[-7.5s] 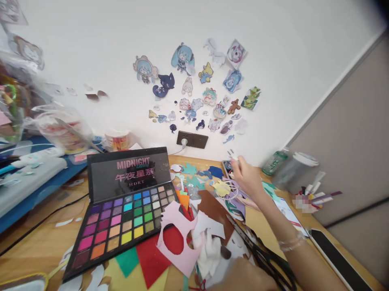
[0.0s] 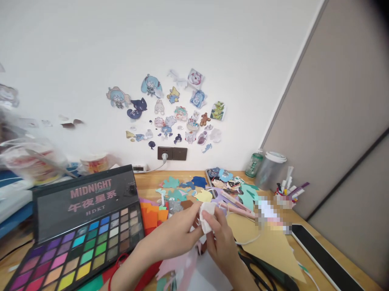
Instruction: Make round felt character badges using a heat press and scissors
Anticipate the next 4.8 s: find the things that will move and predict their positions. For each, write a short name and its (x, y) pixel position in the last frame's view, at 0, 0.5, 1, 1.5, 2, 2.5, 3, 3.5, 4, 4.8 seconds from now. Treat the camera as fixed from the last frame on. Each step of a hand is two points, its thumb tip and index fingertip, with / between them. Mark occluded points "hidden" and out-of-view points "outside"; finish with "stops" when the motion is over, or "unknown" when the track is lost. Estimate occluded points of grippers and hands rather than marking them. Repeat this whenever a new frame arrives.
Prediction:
white charger plug with cable: (207, 217) (225, 202) (242, 192) hidden hidden hidden hidden hidden hidden hidden
pink felt sheet with round holes: (182, 258) (202, 263) (199, 271) outside (186, 289) outside outside stops
large black scissors: (254, 268) (254, 268) (254, 268) (254, 268) (247, 274) (245, 280) (248, 278) stops
purple makeup brush: hidden hidden hidden hidden hidden hidden hidden hidden (234, 212) (294, 190)
right hand: (210, 228)/(202, 214) (233, 205)/(221, 197) (247, 194)/(245, 185) (221, 250)/(220, 264) (236, 261)/(236, 257) (221, 245)/(223, 243) (203, 249)/(203, 248) (197, 255)/(195, 236) (254, 210)/(245, 207) (295, 179)/(298, 186)

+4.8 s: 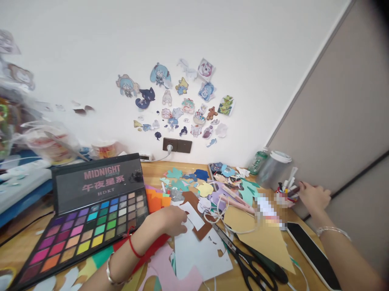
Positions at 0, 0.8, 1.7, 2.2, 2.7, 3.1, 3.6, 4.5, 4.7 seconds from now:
brown felt piece: (196, 212) (196, 212) (191, 209) (192, 217) (188, 237) stops
right hand: (299, 180)/(301, 187) (246, 200)/(248, 190) (206, 227)/(199, 225) (206, 235)/(196, 234) (198, 242)/(189, 239) (198, 241)/(190, 240) (201, 237)/(193, 234) (200, 236)/(192, 226) (200, 236)/(192, 226)

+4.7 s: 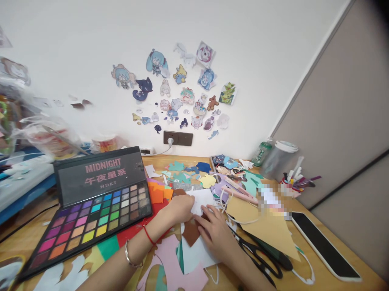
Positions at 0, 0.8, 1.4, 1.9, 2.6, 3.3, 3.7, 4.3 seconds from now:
round white paper face template: hidden (204, 211) (201, 211) (201, 213) (201, 210) (196, 207) stops
white paper hair template: hidden (203, 216) (197, 208) (197, 208) (200, 214) (198, 222) (201, 224) (198, 229)
left hand: (192, 214)/(192, 205) (200, 212)/(198, 204) (196, 207)/(196, 216) (194, 204)/(194, 212) (199, 211)/(197, 215) (196, 210)/(199, 210) (198, 215)/(202, 213) (198, 212)/(200, 221)
right hand: (202, 226)/(194, 216) (208, 215)/(208, 207) (205, 213)/(210, 207) (206, 211)/(209, 209) (209, 208)/(211, 212) (207, 214)/(207, 214) (202, 223)/(202, 213) (205, 212)/(201, 215)

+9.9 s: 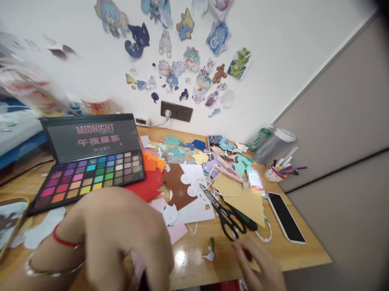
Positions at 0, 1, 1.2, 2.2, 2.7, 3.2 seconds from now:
large black scissors: (224, 214) (215, 203) (221, 211) (221, 208) (220, 206) (219, 206)
brown felt piece: (178, 186) (178, 186) (178, 186) (181, 190) (155, 160) (155, 160)
left hand: outside (196, 194)/(198, 184) (192, 193)/(197, 181) (177, 176)/(180, 176) (198, 213)/(199, 202) (185, 182)/(183, 185)
right hand: (232, 245)/(228, 242) (211, 209)/(210, 202) (227, 220)/(225, 211) (230, 220)/(229, 218) (227, 216)/(229, 214) (227, 217)/(228, 216)

